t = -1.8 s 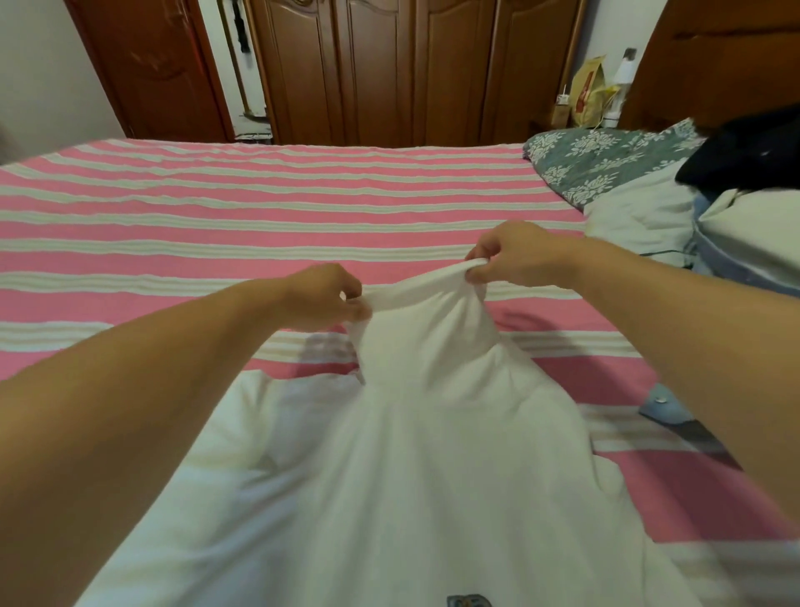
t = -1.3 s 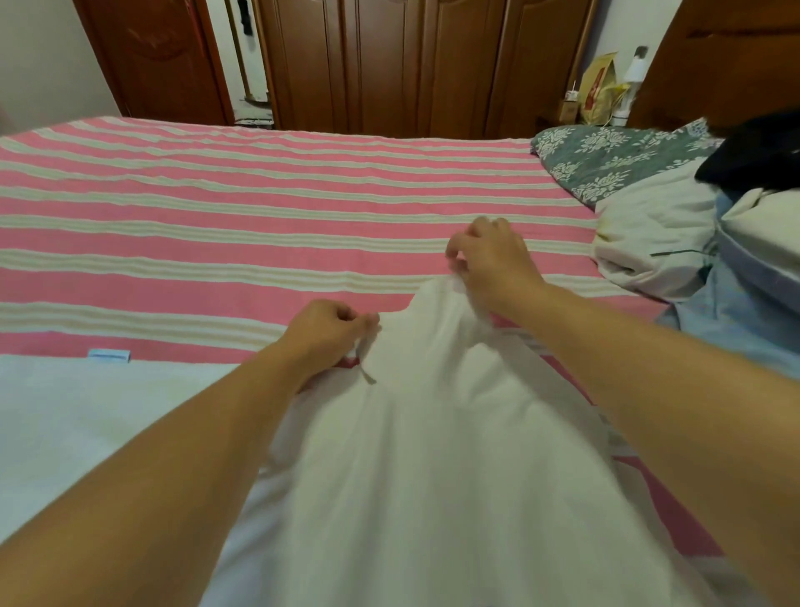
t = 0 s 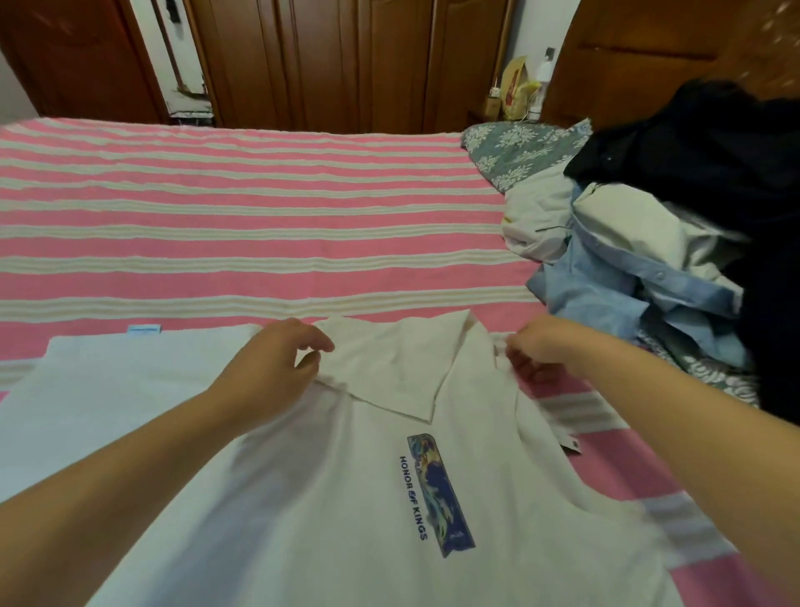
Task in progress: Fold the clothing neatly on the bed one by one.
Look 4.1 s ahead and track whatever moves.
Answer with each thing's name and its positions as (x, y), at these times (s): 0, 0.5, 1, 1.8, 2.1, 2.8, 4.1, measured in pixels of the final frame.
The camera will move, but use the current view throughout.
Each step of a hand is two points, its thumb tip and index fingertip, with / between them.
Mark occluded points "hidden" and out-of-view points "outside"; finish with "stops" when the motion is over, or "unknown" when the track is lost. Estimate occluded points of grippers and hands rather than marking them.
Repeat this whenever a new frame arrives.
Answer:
white T-shirt with small logo: (338, 501) (360, 565) (363, 577) outside outside outside (293, 585)
left hand: (314, 353)/(337, 350) (509, 387)/(507, 383) (561, 386)/(540, 331) outside outside outside outside
right hand: (514, 346)/(510, 359) (581, 489)/(605, 504) (658, 493)/(648, 473) outside outside outside (669, 572)/outside

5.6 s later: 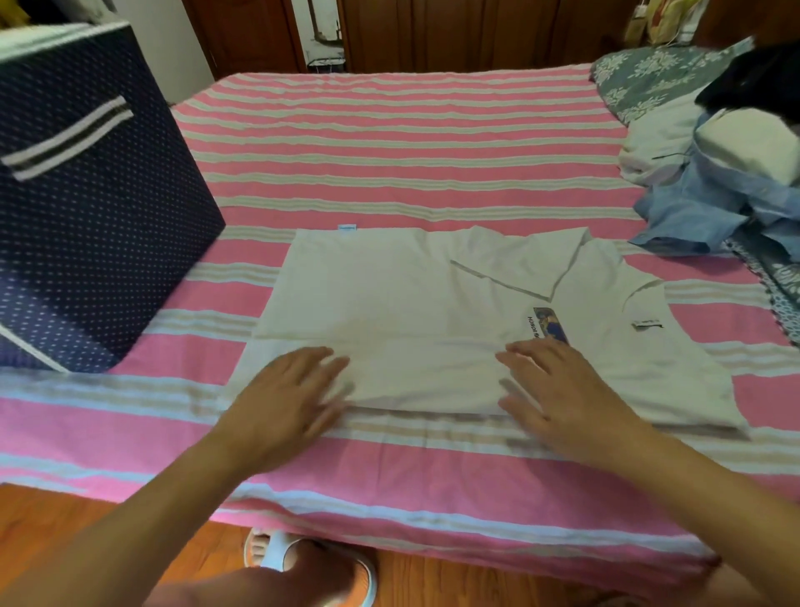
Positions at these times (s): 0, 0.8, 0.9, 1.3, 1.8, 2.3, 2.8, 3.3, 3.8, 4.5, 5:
white T-shirt with small logo: (450, 325) (458, 327) (456, 328) (467, 349) (456, 349) (465, 346) (471, 351) (448, 344) (443, 349) (463, 377) (460, 378)
left hand: (338, 399)/(336, 358) (251, 392)/(245, 393) (242, 396)/(239, 397) (246, 393)/(233, 409) (244, 363)/(234, 372) (266, 360)/(253, 370) (331, 413)/(327, 366) (351, 254)/(353, 239) (316, 248)/(311, 246) (258, 390)/(267, 383) (297, 349)/(297, 336)
right hand: (505, 395)/(505, 356) (640, 439)/(597, 386) (652, 438)/(608, 389) (560, 404)/(544, 379) (475, 369)/(483, 375) (494, 365)/(509, 377) (541, 416)/(528, 369) (541, 250)/(537, 234) (565, 239)/(571, 236) (658, 372)/(635, 359) (563, 329)/(542, 318)

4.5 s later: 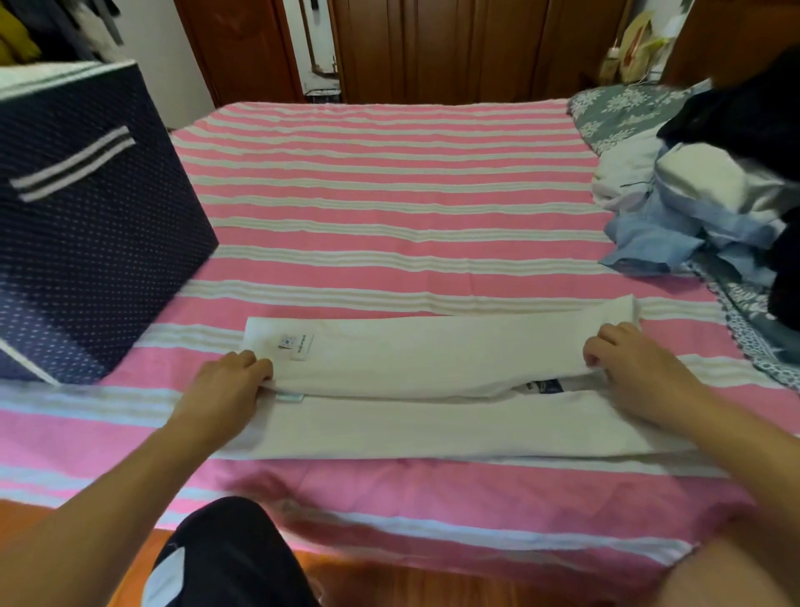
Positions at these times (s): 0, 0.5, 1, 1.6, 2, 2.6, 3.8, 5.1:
white T-shirt with small logo: (438, 386) (435, 387) (442, 387) (436, 385) (430, 381) (420, 382) (424, 383) (385, 374)
left hand: (242, 400)/(252, 392) (281, 359)/(282, 347) (350, 386)/(346, 345) (571, 396)/(562, 368) (546, 387)/(542, 367) (499, 384)/(501, 380) (544, 398)/(542, 358) (437, 418)/(412, 379)
right hand: (619, 381)/(597, 369) (531, 341)/(512, 330) (589, 364)/(604, 334) (701, 390)/(697, 389) (634, 390)/(646, 394) (640, 380)/(644, 390) (631, 345)/(646, 382) (505, 361)/(519, 346)

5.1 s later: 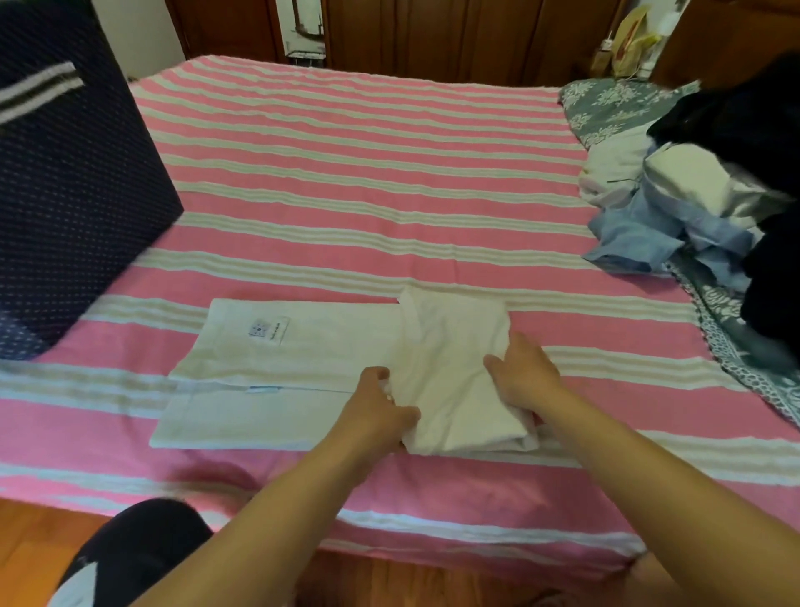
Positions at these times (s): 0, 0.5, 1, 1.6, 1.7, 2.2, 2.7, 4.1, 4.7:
white T-shirt with small logo: (362, 363) (381, 377) (383, 371) (380, 375) (375, 375) (365, 361) (356, 369) (425, 379) (427, 379)
left hand: (416, 412)/(391, 369) (404, 302)/(396, 279) (406, 299)/(416, 276) (391, 317)/(401, 321) (366, 307)/(370, 308) (409, 407)/(408, 411) (445, 404)/(437, 378) (391, 371)/(379, 348) (372, 380)/(357, 345)
right hand: (487, 354)/(501, 339) (431, 458)/(420, 396) (445, 409)/(442, 396) (430, 458)/(417, 400) (435, 451)/(413, 401) (407, 286)/(421, 302) (425, 290)/(419, 281) (483, 336)/(476, 331) (463, 321)/(456, 301)

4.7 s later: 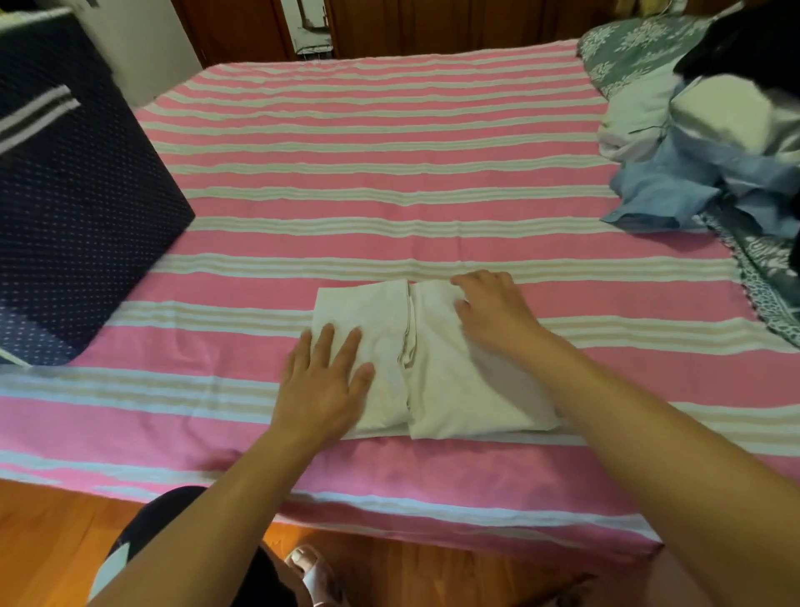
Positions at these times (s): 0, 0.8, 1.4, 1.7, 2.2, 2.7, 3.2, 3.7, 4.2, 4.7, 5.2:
white T-shirt with small logo: (419, 359) (419, 341) (413, 354) (344, 370) (352, 356) (415, 349) (452, 369) (442, 360) (175, 264) (187, 281) hidden
left hand: (366, 364)/(355, 331) (467, 408)/(455, 359) (355, 323)/(360, 307) (301, 324)/(331, 347) (302, 367)/(284, 336) (352, 338)/(336, 353) (413, 340)/(397, 310) (397, 323)/(392, 347) (115, 250)/(103, 238) (214, 293)/(206, 272) (602, 336)/(602, 295)
right hand: (462, 297)/(455, 278) (481, 270)/(482, 250) (485, 324)/(483, 312) (324, 304)/(337, 293) (402, 331)/(409, 315) (483, 327)/(476, 305) (493, 325)/(516, 311) (512, 347)/(518, 352) (241, 285)/(246, 286) (332, 302)/(316, 302) outside

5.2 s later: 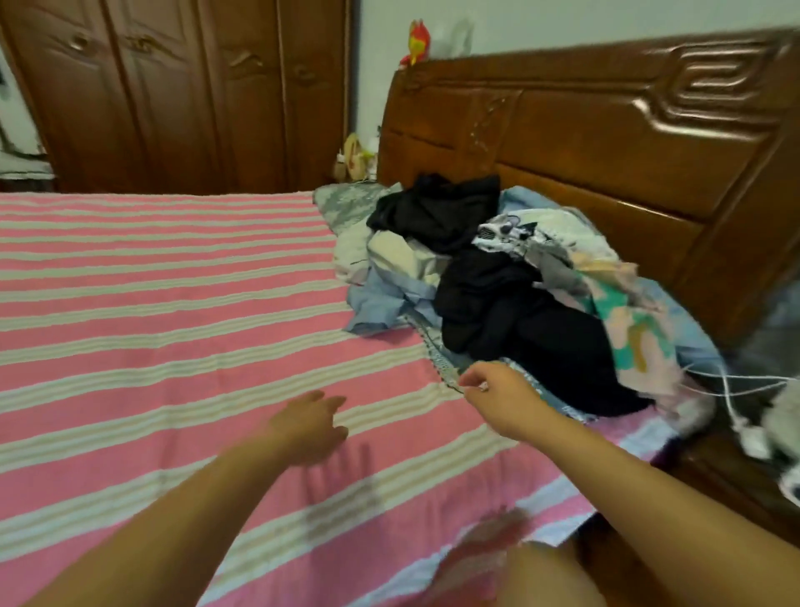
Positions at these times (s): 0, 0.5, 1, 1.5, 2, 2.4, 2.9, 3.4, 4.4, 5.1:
white T-shirt with cartoon print: (531, 234) (531, 234) (530, 222) (384, 139) (133, 332) (111, 431) (148, 255) (233, 162) outside (110, 457)
left hand: (346, 426)/(343, 393) (403, 302)/(403, 285) (363, 292)/(362, 278) (372, 116)/(370, 81) (57, 223)/(95, 252) (85, 125)/(114, 128) outside unknown
right hand: (468, 390)/(458, 386) (583, 256)/(580, 253) (564, 188)/(565, 202) outside (245, 217)/(245, 217) (72, 369)/(145, 259) (286, 178)/(267, 178) outside outside (386, 438)/(396, 404)

